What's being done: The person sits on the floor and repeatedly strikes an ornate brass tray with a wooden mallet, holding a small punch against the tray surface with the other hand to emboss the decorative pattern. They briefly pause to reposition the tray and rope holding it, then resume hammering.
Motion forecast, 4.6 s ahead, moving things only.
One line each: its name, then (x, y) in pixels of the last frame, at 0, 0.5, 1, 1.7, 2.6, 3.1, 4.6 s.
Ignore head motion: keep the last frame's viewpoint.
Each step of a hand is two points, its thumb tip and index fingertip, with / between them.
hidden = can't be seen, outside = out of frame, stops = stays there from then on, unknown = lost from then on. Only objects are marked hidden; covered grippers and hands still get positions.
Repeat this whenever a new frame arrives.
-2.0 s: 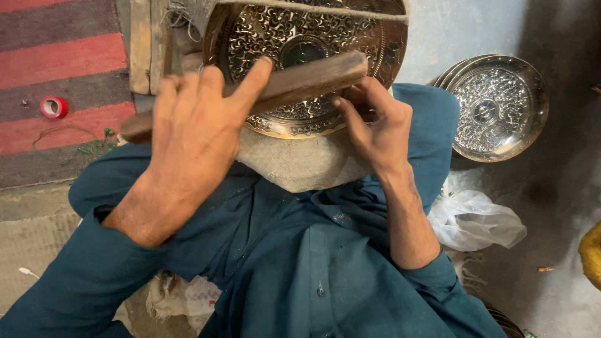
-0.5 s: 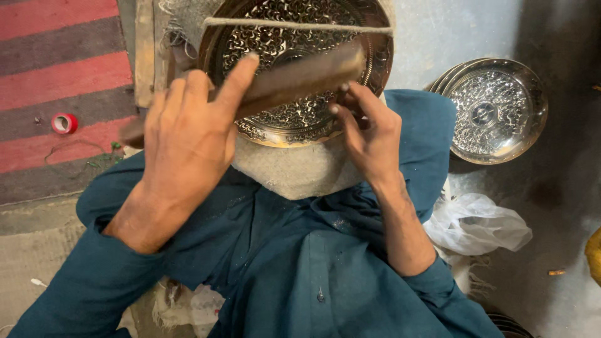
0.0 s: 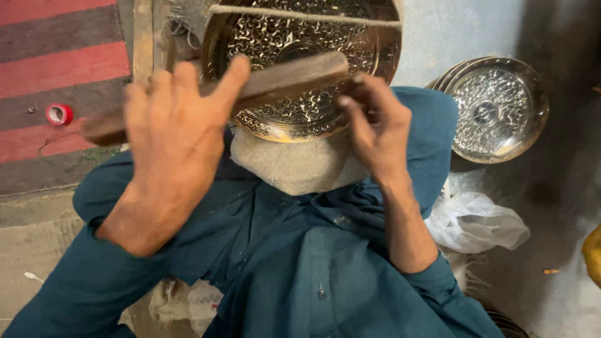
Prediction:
wooden mallet stick: (218, 99) (258, 95) (253, 96) (261, 90) (249, 93) (260, 91) (264, 86)
left hand: (207, 94)/(239, 53) (237, 126)/(257, 62) (228, 113)/(262, 59) (228, 108)/(252, 59) (221, 100)/(260, 46) (228, 130)/(244, 67) (236, 121)/(250, 55)
right hand: (341, 100)/(350, 77) (345, 101)/(354, 73) (342, 99)/(351, 72) (342, 102)/(351, 75) (341, 98)/(348, 75) (350, 96)/(357, 66) (347, 99)/(354, 71)

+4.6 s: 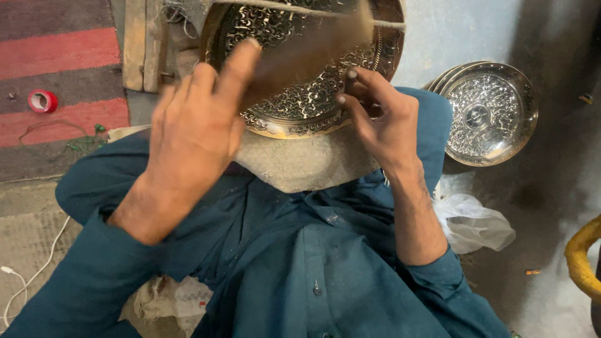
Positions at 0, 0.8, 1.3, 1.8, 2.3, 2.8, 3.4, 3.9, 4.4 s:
wooden mallet stick: (261, 81) (237, 95) (250, 60) (270, 92) (257, 92) (265, 86) (263, 81) (246, 91) (235, 96)
left hand: (231, 116)/(248, 48) (213, 100)/(259, 47) (231, 109)/(237, 29) (243, 131)/(254, 67) (234, 108)/(266, 51) (233, 111)/(260, 49) (234, 121)/(253, 56) (223, 104)/(257, 44) (220, 108)/(248, 48)
right hand: (343, 97)/(352, 70) (346, 97)/(351, 68) (345, 94)/(349, 67) (353, 91)/(358, 64) (348, 90)/(356, 63) (349, 91)/(357, 64) (350, 92)/(353, 65) (351, 90)/(355, 61) (356, 88)/(357, 62)

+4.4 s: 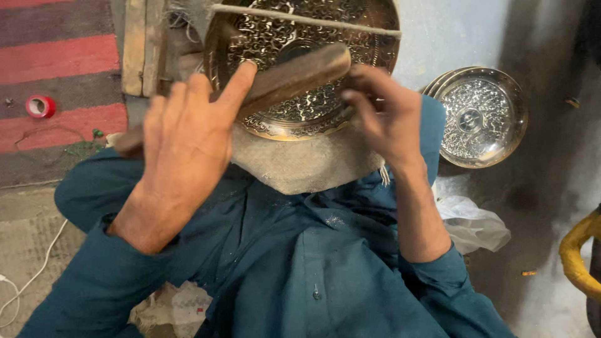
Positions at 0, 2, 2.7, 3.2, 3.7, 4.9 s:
wooden mallet stick: (235, 100) (262, 234) stops
small metal punch: (349, 84) hidden (545, 9) hidden hidden hidden
beige rope: (306, 21) (309, 34) (244, 125) (228, 100) (289, 10) (278, 8)
left hand: (220, 111)/(248, 53) (261, 83)/(271, 55) outside outside outside outside

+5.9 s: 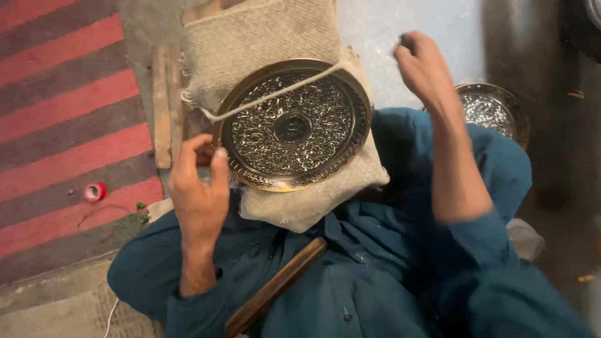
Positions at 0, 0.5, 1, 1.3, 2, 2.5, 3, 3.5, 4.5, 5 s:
wooden mallet stick: (273, 289) (273, 289) (273, 289) (257, 241) (212, 213) (239, 170) (245, 168) (228, 169) (234, 159) (220, 162)
small metal punch: (406, 42) (405, 122) (377, 154) (327, 161) (322, 151) (311, 154) stops
left hand: (219, 153)/(209, 138) (231, 134)/(223, 114) (223, 184)/(220, 181) (275, 247)/(269, 227) (220, 225)/(217, 181) (223, 183)/(246, 128) (225, 176)/(249, 122) (228, 160)/(259, 116) (223, 149)/(260, 112) (224, 150)/(257, 110)
right hand: (388, 45)/(385, 48) (404, 117)/(392, 104) (379, 155)/(377, 141) (327, 170)/(332, 153) (317, 159)/(321, 144) (307, 162)/(315, 147) (308, 161)/(315, 141) (311, 160)/(320, 140) (308, 162)/(314, 146) (309, 163)/(315, 145)

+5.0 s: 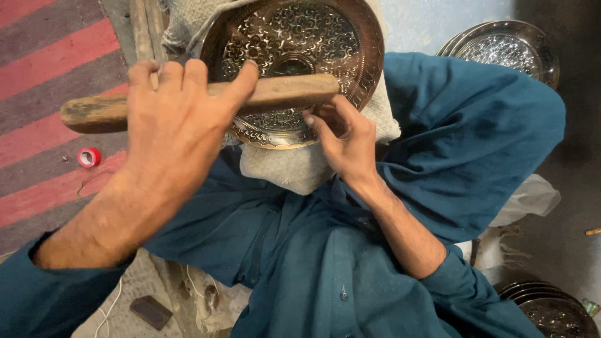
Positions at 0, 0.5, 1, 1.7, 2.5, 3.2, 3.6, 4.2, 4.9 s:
wooden mallet stick: (201, 101) (216, 97) (180, 107) (236, 118) (215, 115) (213, 115) (208, 111) (244, 91) (232, 119)
left hand: (216, 104)/(250, 56) (212, 112)/(241, 55) (199, 106)/(229, 56) (226, 157)/(240, 92) (217, 130)/(245, 71) (215, 126)/(242, 72) (216, 123)/(241, 66) (215, 127)/(239, 63) (225, 140)/(242, 81)
right hand: (311, 119)/(317, 98) (314, 117)/(320, 94) (317, 114)/(322, 96) (320, 124)/(326, 105) (317, 120)/(322, 98) (316, 120)/(320, 99) (316, 119)/(318, 102) (316, 117)/(323, 97) (323, 116)/(329, 96)

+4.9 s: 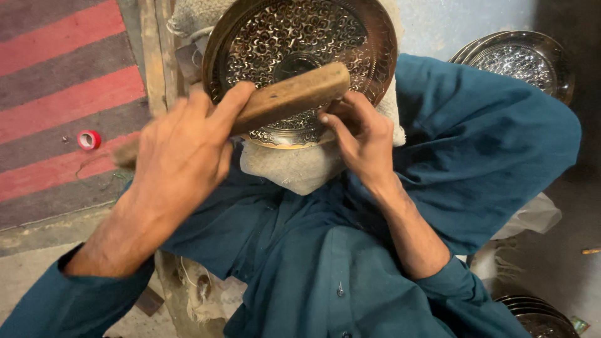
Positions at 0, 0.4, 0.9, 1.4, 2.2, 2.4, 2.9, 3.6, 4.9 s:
wooden mallet stick: (233, 116) (235, 103) (213, 106) (215, 109) (252, 88) (209, 114) (252, 89) (253, 96) (217, 110)
small metal punch: (328, 108) (330, 105) (328, 108) (328, 109) (327, 107) (335, 101) (332, 105) (332, 104) (339, 101)
left hand: (226, 135)/(246, 76) (226, 124)/(254, 58) (219, 118)/(248, 57) (215, 116)/(250, 61) (213, 116)/(251, 59) (207, 123)/(241, 66) (231, 132)/(245, 60) (227, 121)/(253, 65) (210, 121)/(237, 69)

